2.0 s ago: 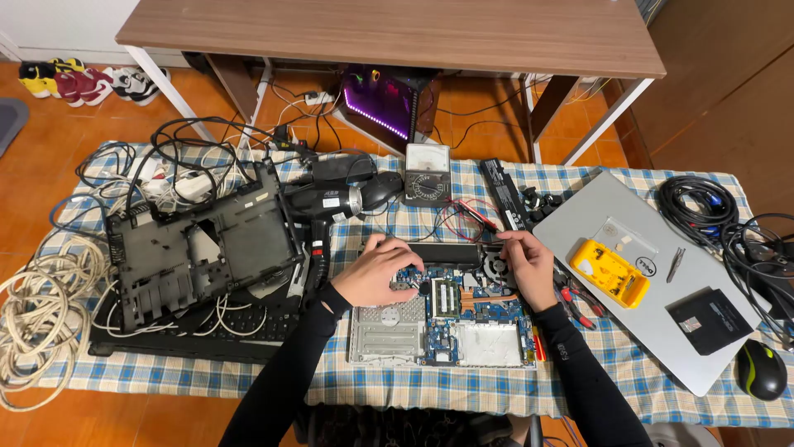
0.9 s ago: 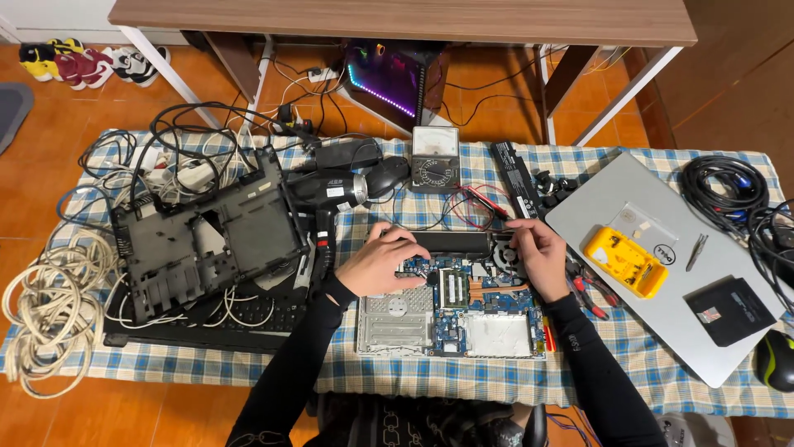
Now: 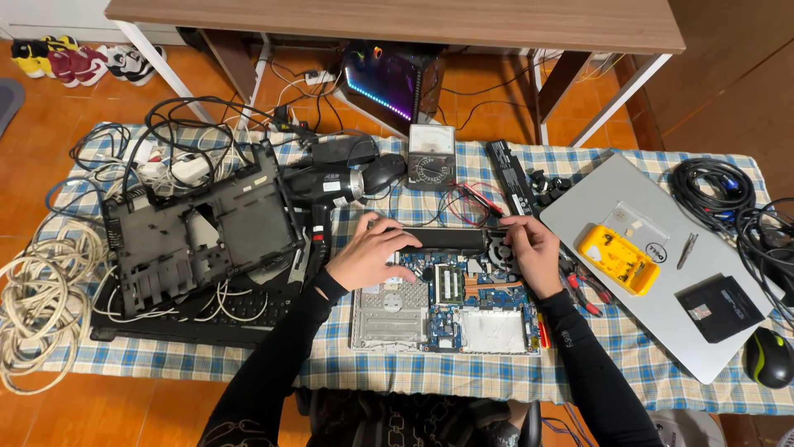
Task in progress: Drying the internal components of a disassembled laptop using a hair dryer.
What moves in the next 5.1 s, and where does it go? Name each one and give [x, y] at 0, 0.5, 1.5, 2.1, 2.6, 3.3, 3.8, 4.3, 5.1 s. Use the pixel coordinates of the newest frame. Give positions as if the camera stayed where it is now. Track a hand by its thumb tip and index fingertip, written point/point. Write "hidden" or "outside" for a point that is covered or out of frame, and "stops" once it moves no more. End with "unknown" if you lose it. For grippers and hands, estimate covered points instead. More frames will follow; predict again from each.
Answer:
left hand: [414, 284]/[417, 247] [416, 275]/[418, 240] [400, 238]/[396, 224] [399, 238]/[395, 226] [398, 238]/[394, 230] [395, 237]/[392, 228] [397, 236]/[395, 227] [398, 241]/[393, 228] [402, 240]/[401, 222]

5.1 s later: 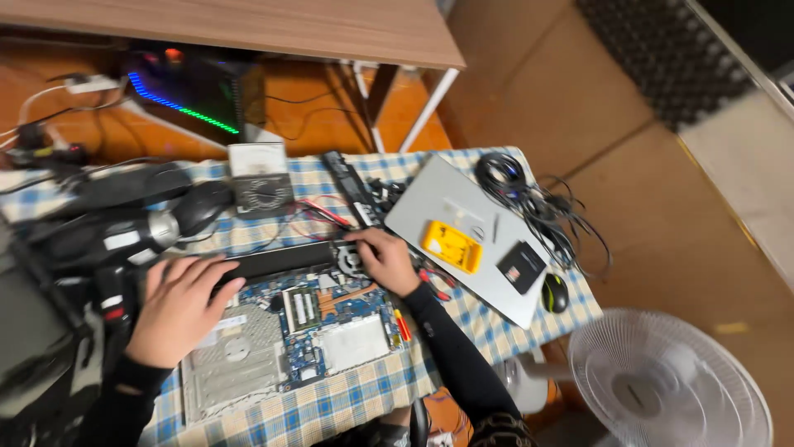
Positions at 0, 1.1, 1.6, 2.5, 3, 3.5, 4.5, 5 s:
left hand: [246, 286]/[240, 264] [249, 283]/[242, 268] [249, 286]/[243, 271] [242, 286]/[236, 268] [244, 289]/[236, 270] [251, 291]/[240, 274] [234, 278]/[230, 264] [275, 322]/[263, 287]
right hand: [368, 242]/[356, 235] [369, 242]/[357, 236] [369, 244]/[357, 236] [366, 241]/[354, 236] [367, 242]/[355, 237] [365, 245]/[353, 238] [392, 232]/[382, 223] [371, 247]/[366, 238]

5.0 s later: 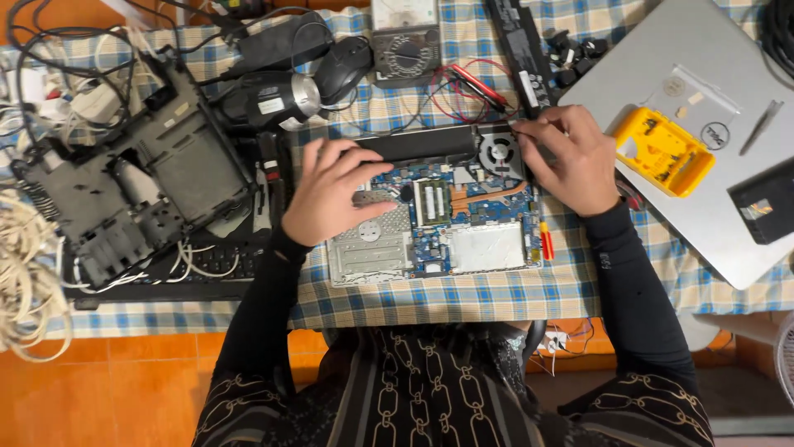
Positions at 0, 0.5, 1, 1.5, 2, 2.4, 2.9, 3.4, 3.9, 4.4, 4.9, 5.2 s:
black hair dryer: [262, 107] [262, 107] [262, 107] [254, 103] [281, 109] [406, 221] [555, 266] [568, 274] [572, 265] [600, 255] [606, 272] [593, 261]
black plastic laptop bottom cover: [134, 183] [134, 183] [134, 183] [134, 183] [134, 183] [134, 183] [134, 183] [125, 191] [107, 189] [82, 205] stops
left hand: [395, 207]/[386, 167] [399, 203]/[389, 145] [301, 162]/[245, 128] [278, 146]/[219, 111] [317, 172]/[246, 131] [403, 281]/[344, 250] [346, 309]/[306, 264] [153, 246]/[136, 227] [83, 252]/[74, 234] [208, 264]/[184, 243] [380, 252]/[350, 219] [392, 249]/[360, 215]
right hand: [524, 138]/[520, 125] [536, 135]/[528, 123] [518, 151]/[510, 139] [508, 152]/[502, 142] [522, 157]/[515, 146] [457, 297]/[458, 259] [493, 280]/[471, 297] [515, 290]/[502, 295] [522, 280]/[510, 291] [560, 285]/[551, 295] [559, 313]/[543, 277] [559, 295]/[536, 265]

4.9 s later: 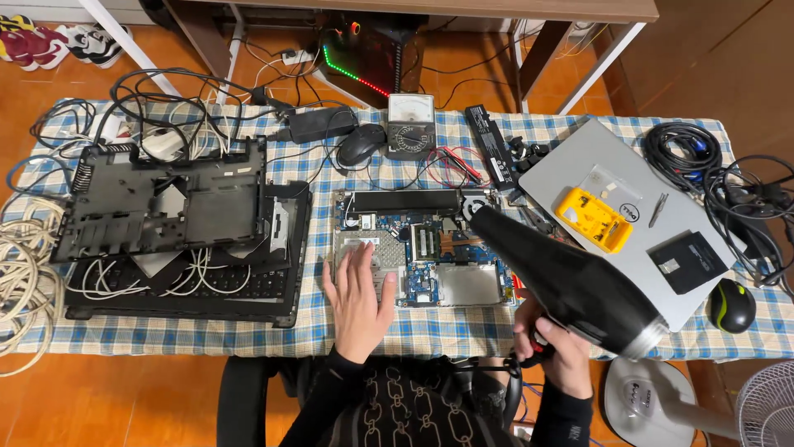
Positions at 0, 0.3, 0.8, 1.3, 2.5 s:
black hair dryer: [571, 286] [560, 278] [597, 289] [568, 283] [566, 286]
right hand: [540, 321]/[524, 297] [538, 307]/[518, 286] [562, 320]/[554, 327] [525, 317]/[515, 298] [536, 324]/[527, 305]

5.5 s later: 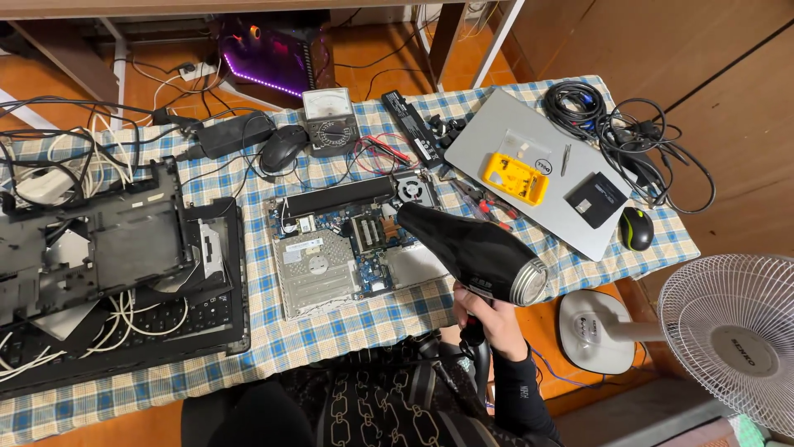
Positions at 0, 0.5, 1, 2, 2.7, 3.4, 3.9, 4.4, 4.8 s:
black hair dryer: [475, 252] [474, 249] [494, 259] [453, 261] [488, 260] [494, 255] [488, 248] [482, 250] [478, 250]
right hand: [462, 294]/[458, 296] [461, 292]/[458, 293] [479, 303]/[470, 294] [448, 313]/[431, 289] [474, 310]/[453, 284] [483, 302]/[477, 318] [479, 293]/[466, 287] [473, 296]/[462, 287] [466, 298]/[455, 289]

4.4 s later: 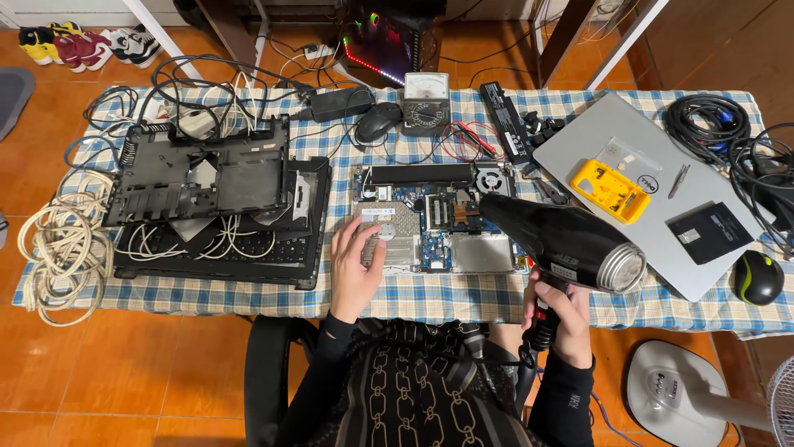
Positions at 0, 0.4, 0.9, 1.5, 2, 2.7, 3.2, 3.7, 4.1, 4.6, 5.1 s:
black hair dryer: [563, 243] [558, 241] [563, 243] [598, 243] [563, 233] [554, 216] [501, 203] [489, 216] [484, 224] [493, 235] [509, 247]
right hand: [543, 287]/[533, 277] [535, 286]/[525, 277] [540, 288]/[529, 277] [568, 285]/[558, 273] [542, 272]/[533, 268] [531, 254]/[525, 243] [491, 244]/[482, 240] [483, 261]/[474, 255] [480, 267]/[471, 260] [487, 277]/[478, 269] [500, 288]/[490, 279]

